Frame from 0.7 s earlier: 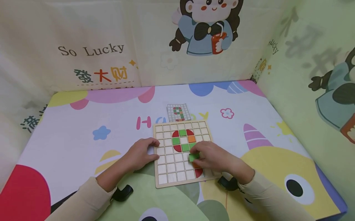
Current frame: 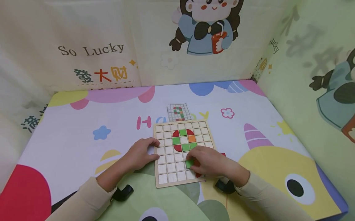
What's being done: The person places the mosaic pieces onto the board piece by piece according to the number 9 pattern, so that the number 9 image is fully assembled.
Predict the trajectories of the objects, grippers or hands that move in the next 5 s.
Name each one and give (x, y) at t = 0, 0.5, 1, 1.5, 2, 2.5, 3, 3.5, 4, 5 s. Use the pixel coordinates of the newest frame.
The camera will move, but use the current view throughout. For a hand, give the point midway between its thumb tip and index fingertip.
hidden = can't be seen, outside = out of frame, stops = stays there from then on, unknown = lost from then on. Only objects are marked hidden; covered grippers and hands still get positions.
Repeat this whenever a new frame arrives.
green square mosaic tile: (190, 164) (189, 165) (189, 167) (189, 171) (190, 174) stops
right hand: (189, 166) (189, 167) (188, 169) (188, 174) stops

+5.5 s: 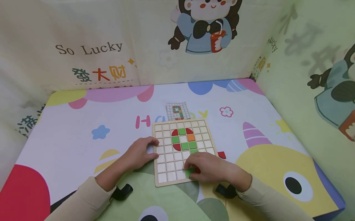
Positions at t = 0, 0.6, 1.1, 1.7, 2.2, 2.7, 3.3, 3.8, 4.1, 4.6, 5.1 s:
red quarter-circle mosaic tile: (222, 155) (222, 155) (222, 155) (222, 155) (222, 155) (222, 154) (221, 152) (220, 150) (216, 149) (208, 152) (198, 154)
right hand: (188, 175) (196, 162) (204, 158) (213, 155) (219, 154) (221, 154) (222, 155) (221, 152) (217, 152) (208, 155) (198, 158)

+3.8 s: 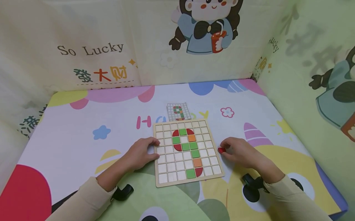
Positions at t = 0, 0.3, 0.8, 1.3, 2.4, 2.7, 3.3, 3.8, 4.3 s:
red quarter-circle mosaic tile: (221, 150) (217, 150) (208, 152) (199, 155) (184, 167) (182, 169) (181, 172) (181, 174) (181, 175)
right hand: (222, 153) (218, 152) (209, 156) (199, 158) (184, 170) (183, 172) (181, 175) (181, 178) (180, 179)

